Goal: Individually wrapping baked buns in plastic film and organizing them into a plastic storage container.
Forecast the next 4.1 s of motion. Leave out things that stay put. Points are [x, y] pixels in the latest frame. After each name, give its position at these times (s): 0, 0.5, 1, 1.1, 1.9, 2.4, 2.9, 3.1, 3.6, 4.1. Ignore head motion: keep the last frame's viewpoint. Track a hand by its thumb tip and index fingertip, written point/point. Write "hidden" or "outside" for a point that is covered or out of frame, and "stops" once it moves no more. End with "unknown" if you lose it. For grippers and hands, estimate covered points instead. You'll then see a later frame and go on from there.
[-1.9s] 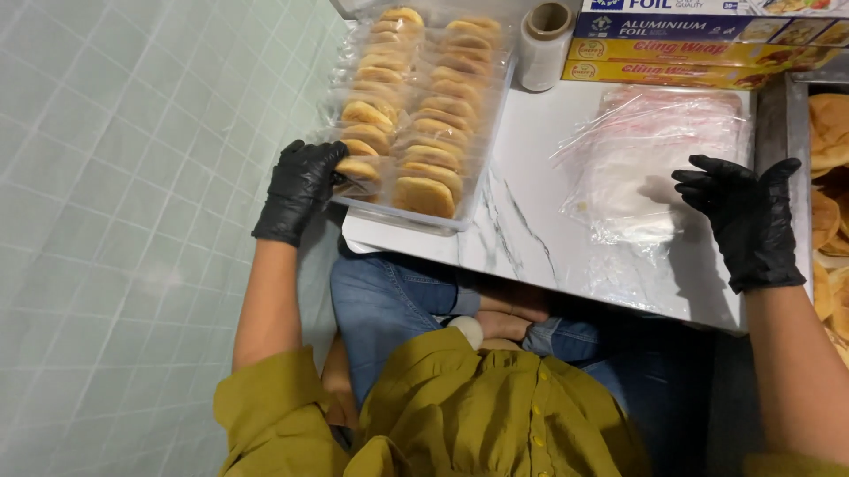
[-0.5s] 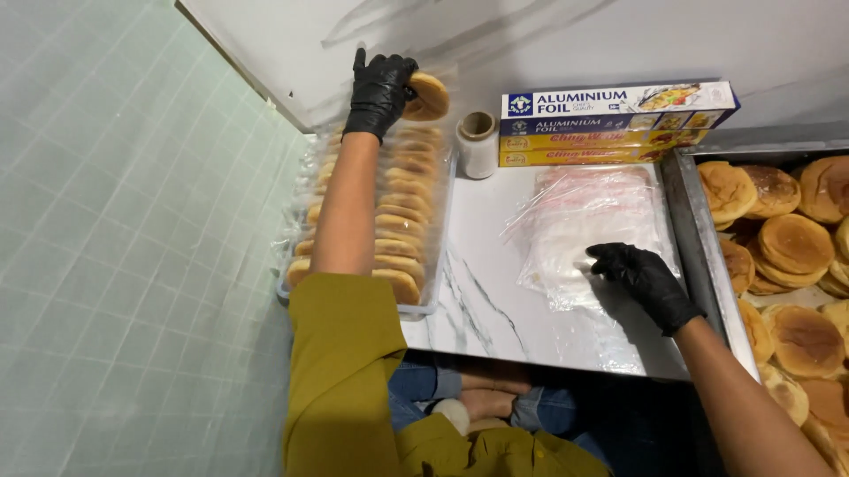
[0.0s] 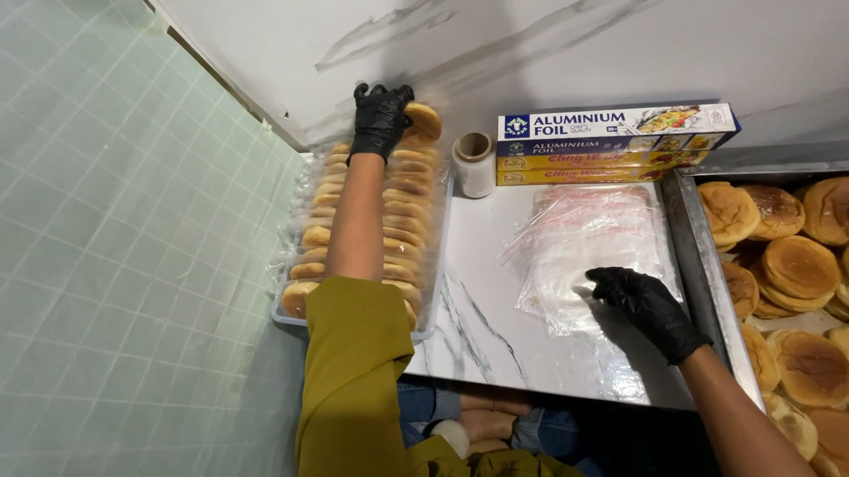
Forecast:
left hand: [406, 123]/[408, 100] [396, 114]/[399, 84] [400, 129]/[401, 89] [411, 128]/[407, 92] [591, 263]/[579, 222] [593, 257]/[606, 230] [557, 230]/[534, 206] [568, 243]/[550, 206] [573, 249]/[568, 220] [568, 241]/[563, 241]
right hand: [600, 299]/[592, 277] [606, 285]/[593, 277] [605, 289]/[591, 280] [608, 293]/[590, 276] [621, 264]/[609, 262] [625, 249]/[654, 231] [629, 259]/[625, 249] [616, 261]/[628, 237] [637, 255]/[640, 243] [653, 248]/[681, 227]

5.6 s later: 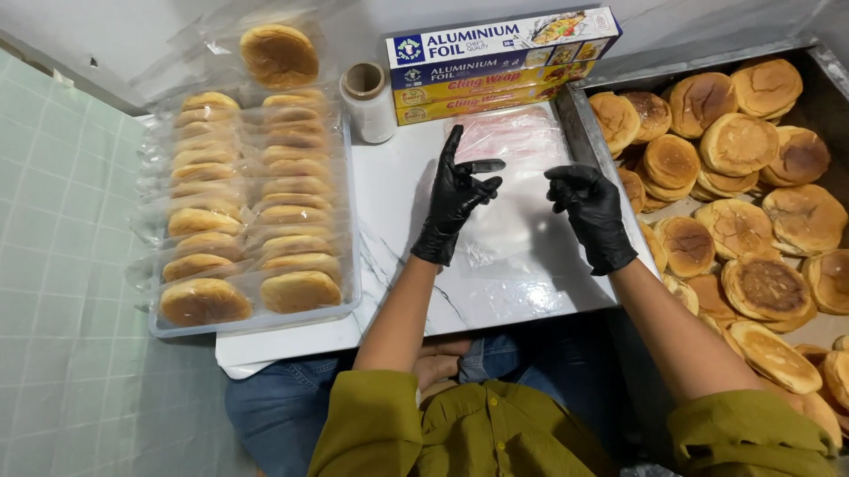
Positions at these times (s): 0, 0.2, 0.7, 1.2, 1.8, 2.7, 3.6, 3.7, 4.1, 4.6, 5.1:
clear plastic bag: [520, 208] [518, 212] [518, 219] [521, 220] [510, 218] [520, 217] [520, 235] [519, 236] [515, 228] [515, 225] [537, 221]
left hand: [496, 183]/[459, 130] [499, 189]/[484, 150] [502, 187]/[495, 176] [497, 187]/[485, 195] [483, 172]/[470, 180] [471, 173]/[502, 176] [494, 203]/[495, 190] [491, 201]/[487, 201] [494, 194]/[484, 191] [502, 195]/[497, 187] [513, 205]/[508, 205]
right hand: [555, 180]/[556, 169] [548, 182]/[546, 171] [552, 183]/[560, 168] [559, 175]/[560, 167] [559, 183]/[559, 178] [582, 171]/[579, 168] [571, 187]/[557, 182] [574, 176]/[566, 179] [567, 176]/[559, 177] [565, 196]/[574, 144] [808, 320]/[831, 298]

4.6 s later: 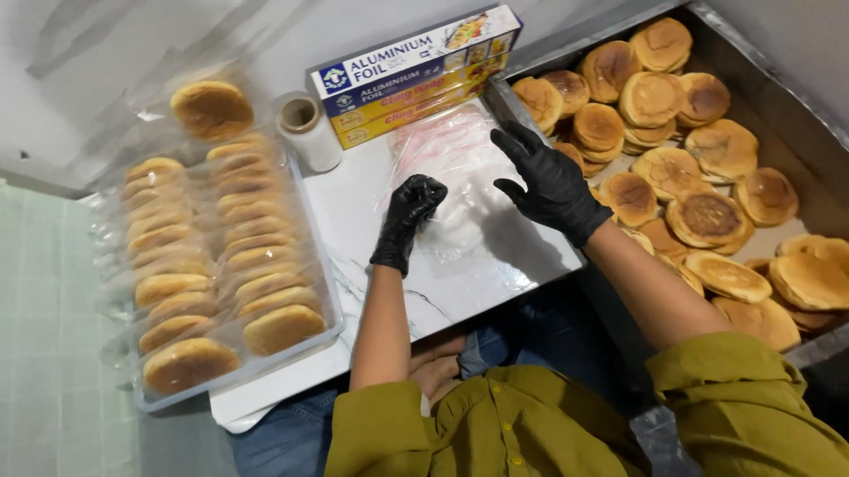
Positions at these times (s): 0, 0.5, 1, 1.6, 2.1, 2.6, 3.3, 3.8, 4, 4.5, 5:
clear plastic bag: [462, 219] [479, 209] stops
round bun with pale underside: hidden hidden hidden [689, 213] [658, 171] [629, 186] [638, 202] [633, 188] [630, 183] [630, 175] [636, 183]
left hand: [443, 193]/[436, 186] [454, 200]/[449, 201] [455, 200]/[450, 201] [453, 202]/[447, 203] [453, 200]/[447, 200] stops
right hand: [497, 180]/[491, 131] [731, 244]/[745, 219] [712, 268]/[719, 253] [715, 214]/[716, 193] [648, 197]/[660, 170] [607, 198]/[639, 179] [624, 210]/[661, 224] [628, 192]/[669, 162] [627, 195]/[656, 159] [621, 186]/[643, 179] [638, 192]/[640, 207]

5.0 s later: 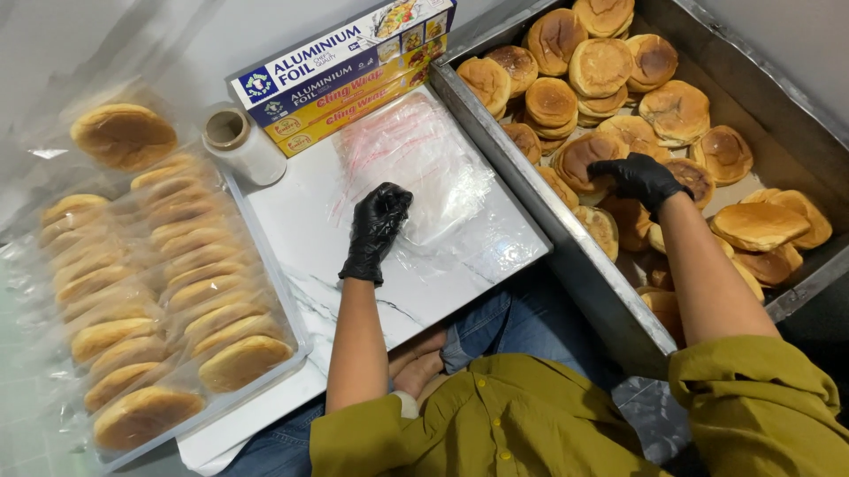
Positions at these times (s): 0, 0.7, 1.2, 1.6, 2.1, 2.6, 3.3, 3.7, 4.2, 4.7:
round light golden bun: [601, 65] [601, 65] [601, 65] [601, 65] [601, 65] [601, 61] [619, 68] [613, 73] stops
right hand: [595, 167]/[599, 181] [595, 164]/[609, 182] [599, 160]/[601, 172] [593, 163]/[604, 179] [598, 169]/[631, 181] [577, 113]/[573, 83] [635, 77]/[649, 76] [692, 133]/[699, 117] [680, 196]/[706, 189] [700, 175]/[717, 160]

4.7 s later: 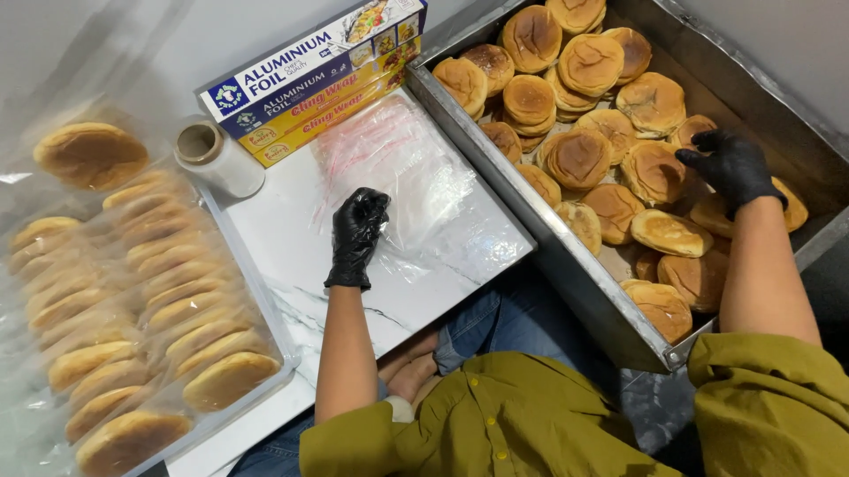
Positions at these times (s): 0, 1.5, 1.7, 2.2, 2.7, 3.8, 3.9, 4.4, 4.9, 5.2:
clear plastic bag: [418, 205] [418, 206] [416, 210] [393, 193] [388, 230] [406, 211] [407, 212] [401, 207] [408, 222] [409, 208]
round bun with dark toasted side: [655, 171] [667, 130] [670, 96] [434, 112] [417, 154] [398, 179] [399, 184] [393, 182] [404, 205] [402, 194]
left hand: [386, 205]/[385, 200] [385, 203]/[380, 191] [379, 205]/[371, 206] [351, 205]/[345, 200] [349, 210]/[355, 210] [381, 205]/[374, 203] [383, 203]/[373, 204] [371, 188]/[365, 201] [365, 184]/[356, 195] [385, 205]/[367, 180]
right hand: [681, 159]/[697, 142] [670, 146]/[685, 131] [680, 101]/[683, 77] [446, 116]/[450, 86] [424, 142]/[424, 130] [405, 157]/[407, 133] [403, 161]/[403, 138] [401, 177]/[389, 137] [399, 183]/[387, 166] [405, 171]/[398, 151]

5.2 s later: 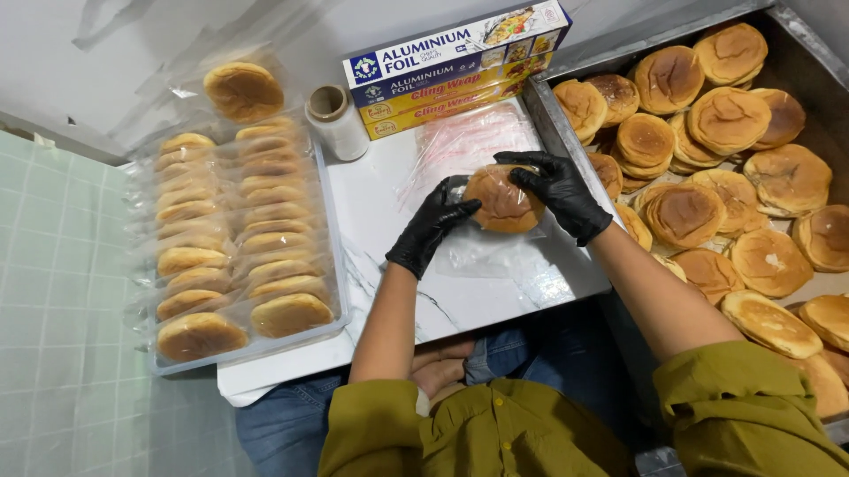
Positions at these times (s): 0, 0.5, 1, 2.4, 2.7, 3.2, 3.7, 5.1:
clear plastic bag: [501, 215] [498, 214] [495, 217] [487, 205] [480, 199] [483, 183] [469, 164] [474, 206]
round bun with dark toasted side: [503, 199] [498, 213] [496, 224] [484, 215] [476, 208] [485, 192] [474, 178] [474, 209]
left hand: [481, 205]/[470, 177] [486, 207]/[472, 176] [488, 209]/[474, 182] [471, 196]/[455, 176] [460, 187]/[448, 171] [464, 219]/[451, 183] [453, 187]/[446, 167] [446, 175]/[453, 167]
right hand: [510, 179]/[509, 159] [512, 173]/[510, 166] [496, 199]/[497, 184] [528, 164]/[526, 157] [508, 186]/[504, 178] [520, 160]/[510, 152] [501, 200]/[507, 185] [499, 173]/[499, 167]

